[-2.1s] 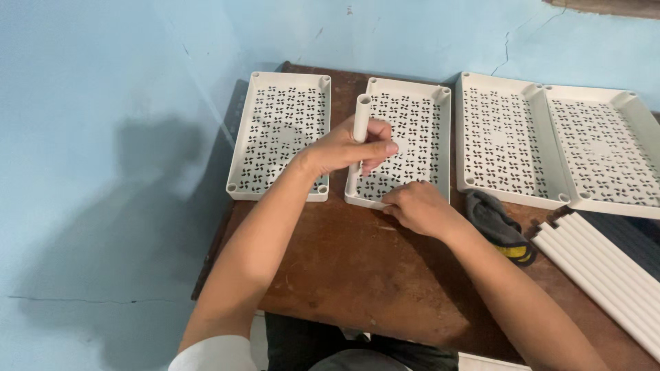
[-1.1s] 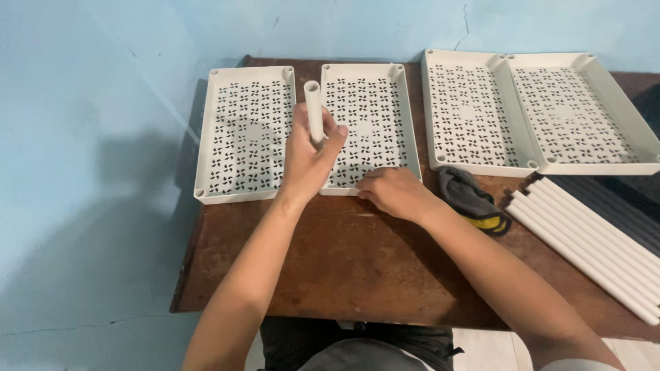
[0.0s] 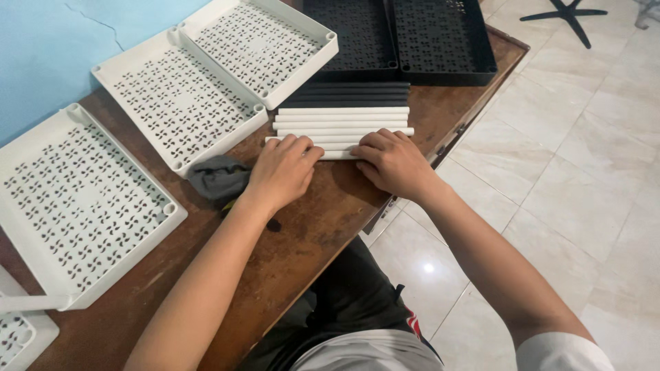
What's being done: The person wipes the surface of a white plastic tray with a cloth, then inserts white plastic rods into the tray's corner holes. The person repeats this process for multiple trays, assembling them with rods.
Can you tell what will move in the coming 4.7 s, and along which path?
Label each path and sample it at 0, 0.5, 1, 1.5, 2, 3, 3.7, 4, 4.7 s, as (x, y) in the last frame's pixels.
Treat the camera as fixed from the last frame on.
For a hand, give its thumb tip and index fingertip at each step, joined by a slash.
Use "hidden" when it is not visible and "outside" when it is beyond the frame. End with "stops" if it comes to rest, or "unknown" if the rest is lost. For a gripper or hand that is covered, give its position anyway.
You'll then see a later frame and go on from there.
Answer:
white perforated plastic tray: (85, 204) (85, 204) (85, 204) (85, 204) (64, 206) (60, 210) (57, 205) (53, 205) (42, 209)
white plastic rod: (335, 155) (327, 144) (204, 138) (87, 141) (140, 131) (138, 149) (137, 154) (127, 157) (133, 155)
left hand: (309, 165)/(318, 153) (298, 154)/(298, 132) (124, 117)/(71, 87) (75, 175)/(5, 130) (140, 229)/(120, 204) (145, 212)/(136, 196) (165, 206)/(154, 191) (166, 203)/(157, 195) (151, 207)/(146, 185)
right hand: (362, 166)/(357, 155) (376, 160)/(359, 143) (232, 165)/(219, 156) (104, 174)/(86, 180) (120, 170)/(131, 185) (80, 162)/(98, 173) (73, 182)/(109, 185) (24, 147)/(56, 153) (44, 158)/(74, 158)

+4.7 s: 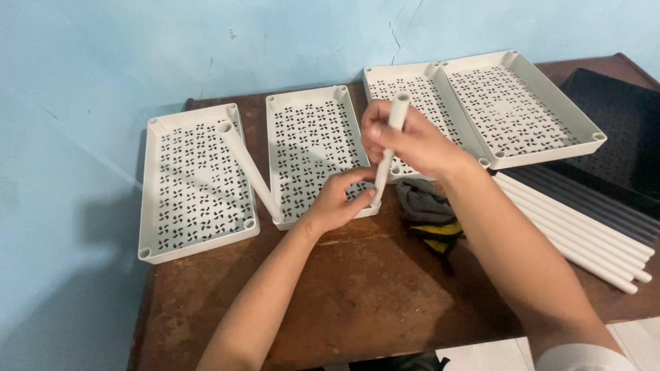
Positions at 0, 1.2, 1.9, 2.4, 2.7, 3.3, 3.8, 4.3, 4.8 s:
white perforated plastic tray: (318, 153) (318, 149) (309, 156) (309, 155) (317, 153) (316, 153) (317, 152) (318, 159) (308, 165)
left hand: (374, 193)/(381, 175) (364, 147)/(376, 130) (418, 137)/(406, 140) (346, 214)/(332, 216) (345, 217)/(330, 217) (345, 219)/(333, 215) (332, 230)/(341, 210) (330, 233)/(339, 212) (239, 180)/(222, 145)
right hand: (370, 128)/(380, 137) (361, 171)/(364, 178) (365, 169)/(361, 168) (360, 171)/(378, 186) (361, 183)/(385, 191) (367, 177)/(395, 180) (360, 152)/(385, 173) (373, 166)/(385, 166) (278, 221)/(281, 177)

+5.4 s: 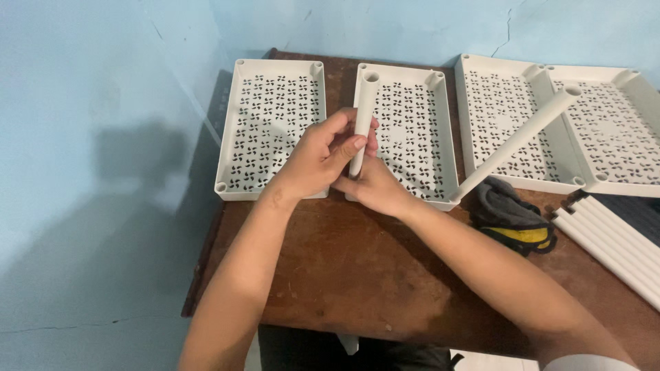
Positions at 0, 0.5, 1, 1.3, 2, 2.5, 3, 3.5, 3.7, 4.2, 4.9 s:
white perforated plastic tray: (400, 136) (404, 131) (407, 136) (417, 132) (416, 127) (412, 129) (406, 127) (408, 123) (403, 121) (427, 107) (444, 129)
white plastic rod: (362, 126) (366, 130) (355, 126) (477, 15) stops
white plastic rod: (513, 146) (513, 146) (513, 146) (513, 146) (507, 145) (494, 144) (494, 144) (371, 18) stops
left hand: (366, 139)/(377, 122) (369, 154)/(374, 133) (370, 153)/(363, 136) (373, 181)/(374, 166) (428, 202)/(429, 198) (428, 202)/(430, 197) (428, 203)/(429, 199) (415, 194)/(428, 183) (402, 183)/(414, 172) (359, 156)/(362, 133) (385, 118)/(364, 119)
right hand: (338, 182)/(337, 171) (386, 204)/(390, 197) (386, 207)/(386, 195) (463, 210)/(469, 200) (484, 134)/(502, 164) (487, 146)/(494, 156) (491, 157)/(513, 168) (481, 184)/(470, 145) (465, 168)/(457, 133) (436, 158)/(430, 144) (408, 158)/(393, 134)

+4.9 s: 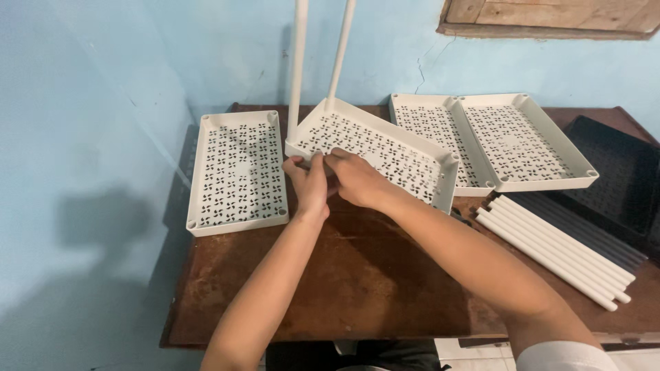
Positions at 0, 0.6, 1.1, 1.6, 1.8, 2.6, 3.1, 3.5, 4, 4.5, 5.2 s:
white perforated plastic tray: (373, 157) (352, 169) (346, 160) (342, 150) stops
white plastic rod: (546, 263) (546, 263) (546, 263) (546, 263) (546, 263) (531, 248) (538, 226) (443, 180) (320, 150) (261, 132) (288, 133)
left hand: (319, 152)/(303, 153) (296, 132)/(289, 131) (339, 204)/(340, 193) (314, 205)/(331, 196) (333, 206)/(346, 191) (518, 245)/(525, 243) (527, 228)/(529, 228) (450, 118)/(458, 139) (316, 138)/(332, 134) (292, 162)/(289, 132) (303, 168)/(298, 143)
right hand: (342, 184)/(327, 164) (389, 238)/(378, 221) (360, 220)/(356, 211) (350, 208)/(344, 198) (361, 207)/(357, 193) (554, 271)/(554, 256) (573, 264)/(573, 246) (461, 194)/(446, 196) (364, 175)/(354, 190) (317, 166)/(306, 181) (321, 197)/(315, 194)

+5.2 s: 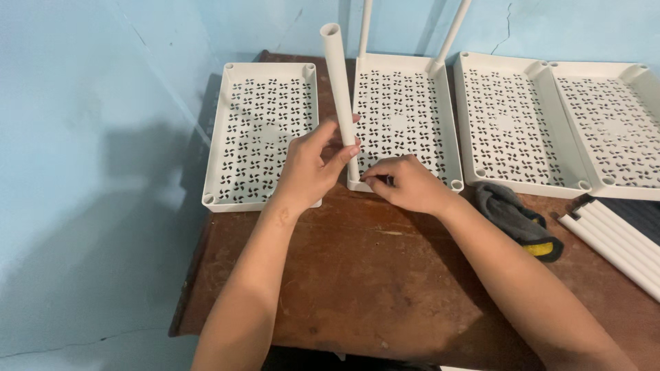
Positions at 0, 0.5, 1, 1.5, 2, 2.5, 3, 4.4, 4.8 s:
white plastic rod: (342, 103) (358, 122) (371, 115) (363, 127) (366, 129) stops
left hand: (359, 149)/(356, 118) (363, 159)/(363, 137) (386, 130)/(380, 124) (387, 132)/(373, 152) (399, 95)/(387, 131) (394, 120)/(386, 150) (397, 136)/(388, 150) (398, 132)/(384, 162) (395, 113)/(391, 130)
right hand: (372, 182)/(364, 177) (368, 194)/(365, 186) (369, 192)/(364, 186) (371, 200)/(369, 197) (374, 200)/(370, 197) (373, 200)/(367, 194) (375, 206)/(369, 201) stops

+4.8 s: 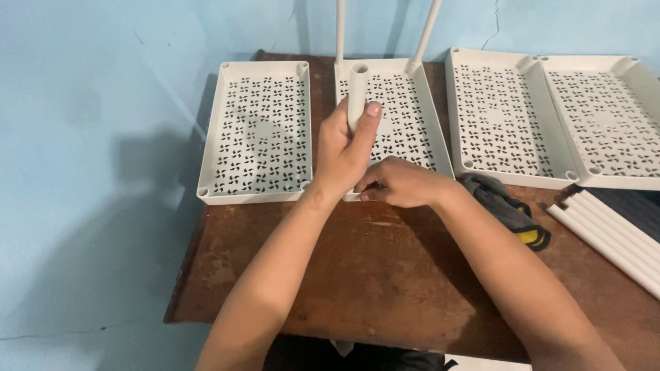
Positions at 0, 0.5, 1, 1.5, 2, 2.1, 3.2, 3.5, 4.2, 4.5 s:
white plastic rod: (354, 124) (357, 131) (359, 127) (360, 129) (360, 132) (356, 134) (363, 135) (364, 134) (359, 135) (358, 137)
left hand: (378, 107)/(376, 123) (375, 143)/(369, 121) (373, 151)/(371, 154) (384, 146)/(362, 173) (387, 116)/(381, 143) (388, 119)/(370, 148) (397, 102)/(377, 138) (399, 111)/(379, 139) (381, 123)/(368, 152) (381, 126)/(372, 154)
right hand: (367, 200)/(360, 195) (367, 206)/(365, 180) (375, 198)/(370, 193) (379, 203)/(369, 197) (376, 204)/(367, 195) (378, 203)/(367, 196) (382, 204)/(370, 198) (379, 206)/(370, 199) (388, 206)/(382, 198) (384, 204)/(380, 196)

